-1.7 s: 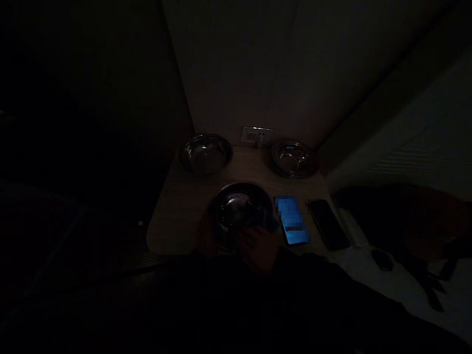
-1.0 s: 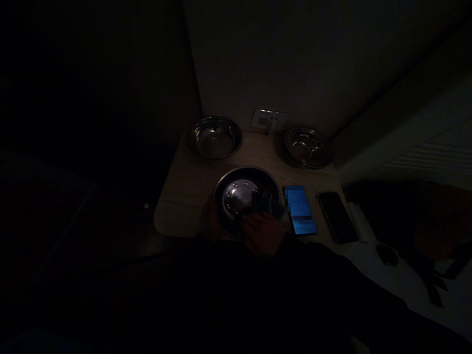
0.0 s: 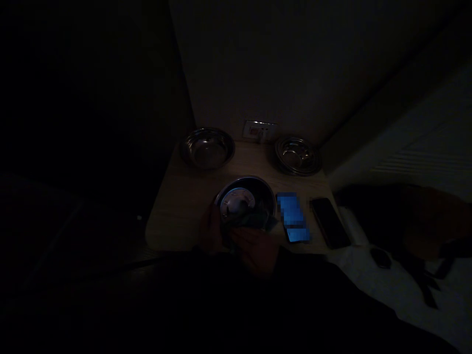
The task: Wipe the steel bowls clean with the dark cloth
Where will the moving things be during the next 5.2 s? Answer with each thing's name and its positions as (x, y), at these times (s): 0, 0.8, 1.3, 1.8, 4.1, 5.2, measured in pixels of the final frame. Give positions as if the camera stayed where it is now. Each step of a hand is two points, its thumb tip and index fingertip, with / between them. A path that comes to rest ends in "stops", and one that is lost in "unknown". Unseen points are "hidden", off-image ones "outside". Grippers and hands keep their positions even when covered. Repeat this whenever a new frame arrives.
dark teal cloth: (251, 222) (255, 224) (253, 226) (252, 214) (219, 210) (225, 206)
left hand: (215, 203)/(221, 198) (224, 202)/(225, 192) (222, 202)/(223, 193) (214, 199)/(219, 195) (227, 205)/(227, 199) (209, 204)/(222, 205)
right hand: (240, 251)/(229, 234) (251, 244)/(241, 226) (256, 242)/(241, 234) (269, 215)/(258, 206) (219, 226)/(209, 210) (224, 214)/(218, 211)

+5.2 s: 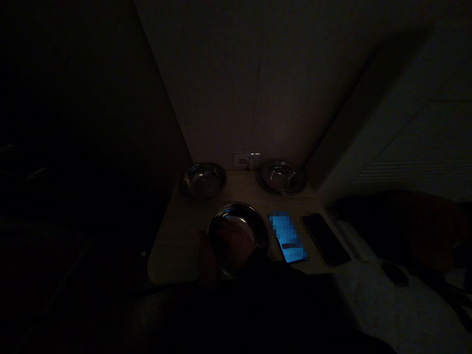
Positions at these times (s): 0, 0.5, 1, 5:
steel bowl: (240, 235) (233, 238) (239, 233) (240, 225)
dark teal cloth: (220, 232) (233, 230) (222, 232) (223, 246)
left hand: (204, 232)/(219, 231) (204, 231)/(211, 230) (210, 238)/(209, 231) (202, 223)/(213, 218)
right hand: (219, 240)/(213, 237) (235, 227)/(231, 228) (219, 237)/(214, 229) (231, 264)/(218, 253)

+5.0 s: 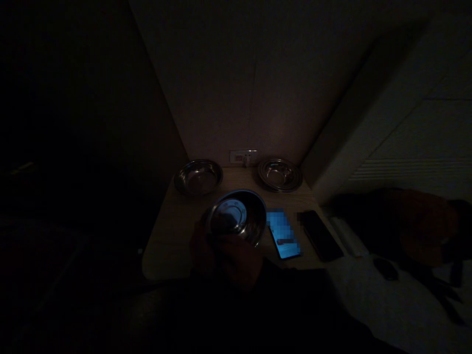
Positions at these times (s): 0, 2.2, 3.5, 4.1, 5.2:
steel bowl: (236, 221) (229, 231) hidden (220, 222) (212, 226)
dark teal cloth: (220, 242) (228, 201) (218, 241) (220, 234) hidden
right hand: (227, 259)/(215, 249) (226, 206)/(218, 196) (222, 249)/(213, 247) (228, 238)/(220, 233) unknown

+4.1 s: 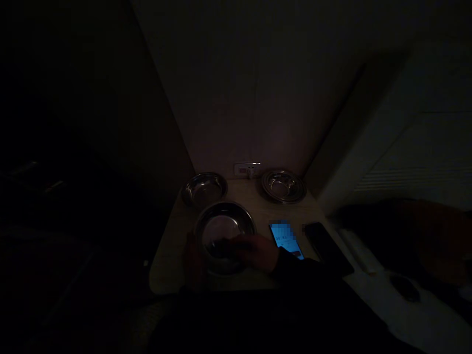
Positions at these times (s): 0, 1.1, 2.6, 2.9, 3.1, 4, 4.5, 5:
steel bowl: (224, 236) (216, 241) (221, 239) (221, 239) (220, 238) (219, 228) (235, 225) (243, 222)
dark teal cloth: (223, 249) hidden (274, 257) (271, 263) (275, 263) (268, 244) (249, 233) (260, 231)
left hand: (199, 240)/(197, 233) (236, 261)/(230, 239) (266, 244)/(260, 237) (258, 247)/(256, 244) (239, 253)/(233, 242) (210, 235)/(210, 233) (225, 237)/(226, 234) (237, 243)/(240, 238)

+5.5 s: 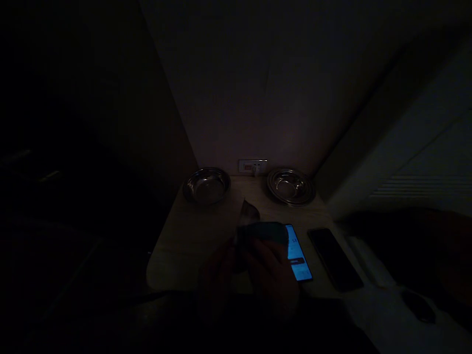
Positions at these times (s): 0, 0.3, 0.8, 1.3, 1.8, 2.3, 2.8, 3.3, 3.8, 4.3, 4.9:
steel bowl: (246, 229) (246, 232) (249, 235) (248, 238) (248, 235) (248, 242) (248, 245) (243, 246) (239, 243) (240, 243) (236, 239)
dark teal cloth: (263, 235) (262, 230) (266, 229) (265, 225) (265, 227) (260, 217) (269, 230) (263, 220) (258, 219) (251, 214) (255, 216)
left hand: (233, 245)/(238, 240) (234, 243)/(239, 240) (235, 245)/(238, 239) (239, 249)/(243, 245) (236, 247)/(241, 244) (235, 248)/(238, 244) (235, 248)/(238, 242) (231, 251)/(237, 247) (228, 247)/(233, 244) (224, 244)/(228, 239) (223, 234)/(228, 234)
right hand: (256, 251)/(242, 236) (259, 247)/(247, 233) (268, 251)/(259, 237) (259, 250)/(246, 235) (253, 250)/(241, 240) (263, 231)/(253, 220) (269, 254)/(259, 241) (255, 241)/(245, 230) (247, 239)/(237, 230) (256, 217)/(246, 211) (256, 233)/(249, 224)

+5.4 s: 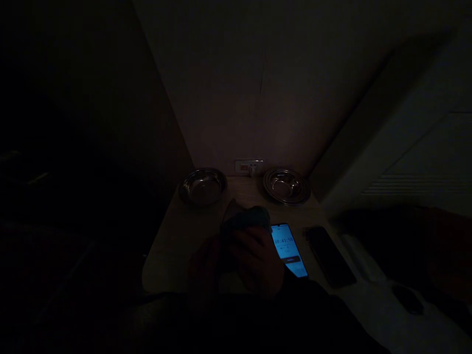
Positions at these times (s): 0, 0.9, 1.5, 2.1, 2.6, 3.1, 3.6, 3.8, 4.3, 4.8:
steel bowl: (230, 236) (229, 241) (234, 238) (234, 242) (233, 250) (238, 246) (237, 244) (238, 243) (235, 253) (234, 250)
dark teal cloth: (246, 222) (247, 220) (253, 219) (250, 214) (255, 224) (251, 216) (246, 212) (245, 210) (247, 222) (250, 226)
left hand: (221, 238)/(226, 241) (216, 237)/(219, 235) (215, 244)/(222, 244) (219, 247)/(227, 244) (222, 250)/(229, 248) (224, 250)/(230, 247) (222, 251)/(227, 249) (225, 252)/(228, 247) (225, 250)/(226, 244) (225, 262)/(221, 252)
right hand: (239, 248)/(228, 241) (253, 225)/(246, 216) (256, 236)/(247, 225) (247, 234)/(237, 228) (250, 238)/(239, 232) (256, 236)/(245, 230) (244, 235)/(233, 228) (247, 223)/(237, 218) (248, 244)/(238, 235) (239, 242)/(227, 235)

